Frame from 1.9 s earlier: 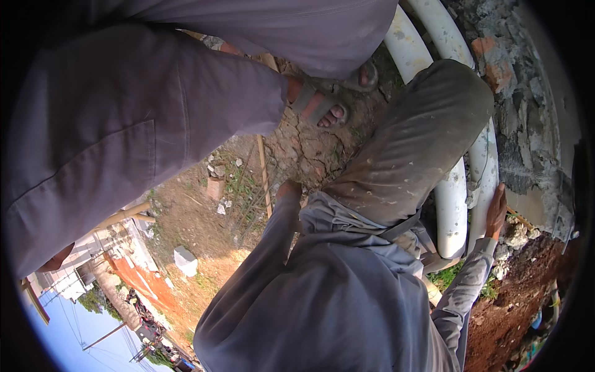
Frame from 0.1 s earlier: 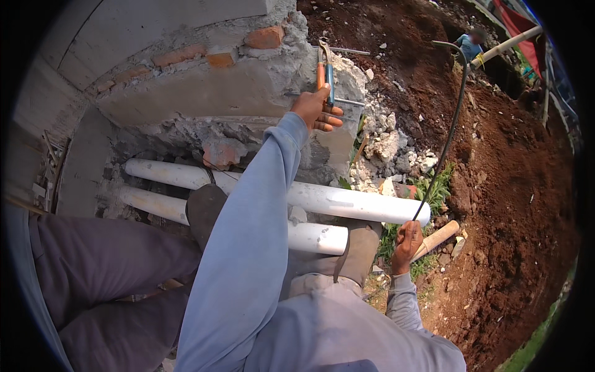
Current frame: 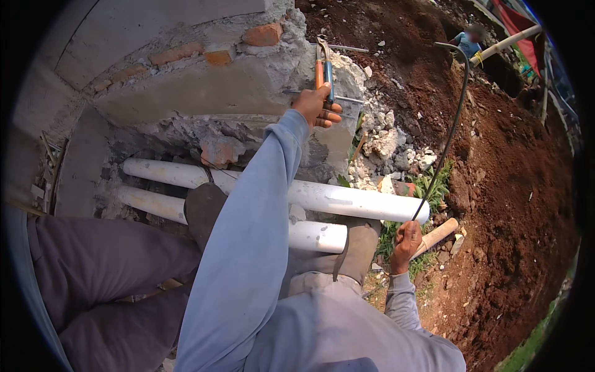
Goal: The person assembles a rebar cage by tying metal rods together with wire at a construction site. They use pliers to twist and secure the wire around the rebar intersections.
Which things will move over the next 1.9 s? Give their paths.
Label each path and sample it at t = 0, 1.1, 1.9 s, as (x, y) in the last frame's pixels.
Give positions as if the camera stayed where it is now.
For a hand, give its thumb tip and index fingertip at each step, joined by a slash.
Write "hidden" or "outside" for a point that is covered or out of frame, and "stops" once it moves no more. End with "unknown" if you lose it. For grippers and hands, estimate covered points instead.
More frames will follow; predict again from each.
pliers with orange and blue handles: (324, 68) (314, 210) (313, 211)
long steel rod with hooked end: (454, 130) (396, 116) (404, 80)
left hand: (329, 81)/(333, 99) (309, 223)/(292, 223) (315, 172)/(311, 172)
right hand: (412, 223)/(403, 231) (438, 185)/(438, 173) (465, 88)/(466, 82)

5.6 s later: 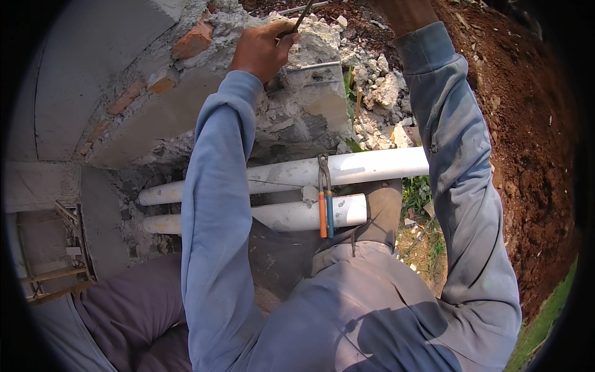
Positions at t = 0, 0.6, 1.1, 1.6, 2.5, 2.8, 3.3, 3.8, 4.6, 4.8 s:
long steel rod with hooked end: (305, 11) outside (303, 1) (313, 9) (296, 6) outside (306, 26) outside outside outside
left hand: (297, 35)/(292, 27) (291, 42)/(285, 36) (291, 42)/(287, 35) (298, 40)/(292, 28) (289, 35)/(284, 30) (287, 32)/(278, 35) (270, 58)/(268, 53) (291, 129)/(292, 127) (296, 115)/(295, 112) (298, 118)/(300, 116)

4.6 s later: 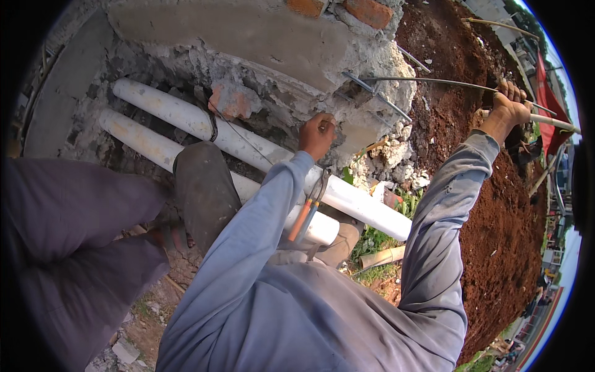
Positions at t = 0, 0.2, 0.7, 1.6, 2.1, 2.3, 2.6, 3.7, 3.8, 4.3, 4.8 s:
long steel rod with hooked end: (457, 83) (457, 80) (452, 104) (435, 165) (484, 144) (482, 122) (458, 33) (373, 49) (379, 65) (379, 62) (356, 21)
left hand: (334, 122)/(333, 119) (335, 126)/(335, 124) (335, 133)/(334, 134) (348, 110)/(356, 119) (366, 116)/(369, 130) (345, 124)/(348, 135) (322, 135)/(326, 145) (305, 130)/(311, 138) (305, 122)/(310, 128) (395, 1)/(383, 5) outside
right hand: (530, 101)/(519, 95) (529, 94)/(519, 93) (517, 162)/(510, 161) (506, 239)/(492, 234) unknown

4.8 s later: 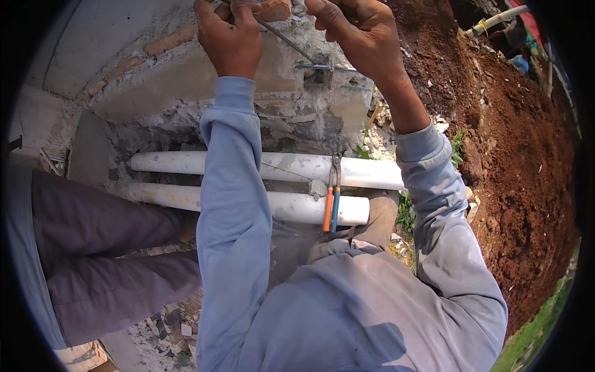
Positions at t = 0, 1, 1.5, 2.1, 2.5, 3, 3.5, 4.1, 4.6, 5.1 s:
pliers with orange and blue handles: (334, 191) (348, 188) (346, 179) (340, 93) (363, 102) (358, 163) (351, 177) (362, 175) (363, 172) (368, 172)
long steel rod with hooked end: (265, 26) (182, 3) (196, 11) outside outside outside (195, 35) (219, 108) (246, 135) (265, 131)
left hand: outside (162, 12)/(202, 8) (146, 14)/(196, 8) (158, 4)/(211, 5) (159, 3)/(211, 6) outside (96, 60)/(132, 49) (193, 107)/(235, 132) (243, 139)/(269, 157) (281, 134)/(292, 157)
right hand: (318, 3)/(321, 23) (344, 187)/(342, 173) (341, 187)/(338, 162) (329, 102)/(332, 106) (351, 114)/(348, 112) (345, 176)/(348, 174) (341, 189)/(347, 186) (350, 183)/(356, 183) (350, 184)/(358, 183) (354, 179)/(362, 182)

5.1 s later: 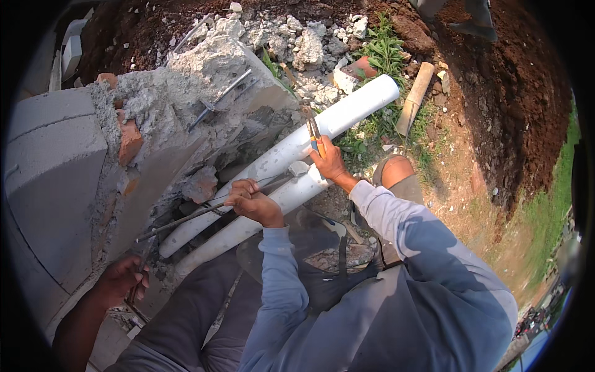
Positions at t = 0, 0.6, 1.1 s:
pliers with orange and blue handles: (315, 139) (445, 205) (468, 229)
long steel rod with hooked end: (216, 207) (339, 308) hidden
left hand: (225, 203)/(247, 199) (393, 290)/(398, 259) (419, 342)/(414, 327)
right hand: (310, 150)/(319, 145) (440, 212)/(444, 205) (469, 242)/(471, 233)

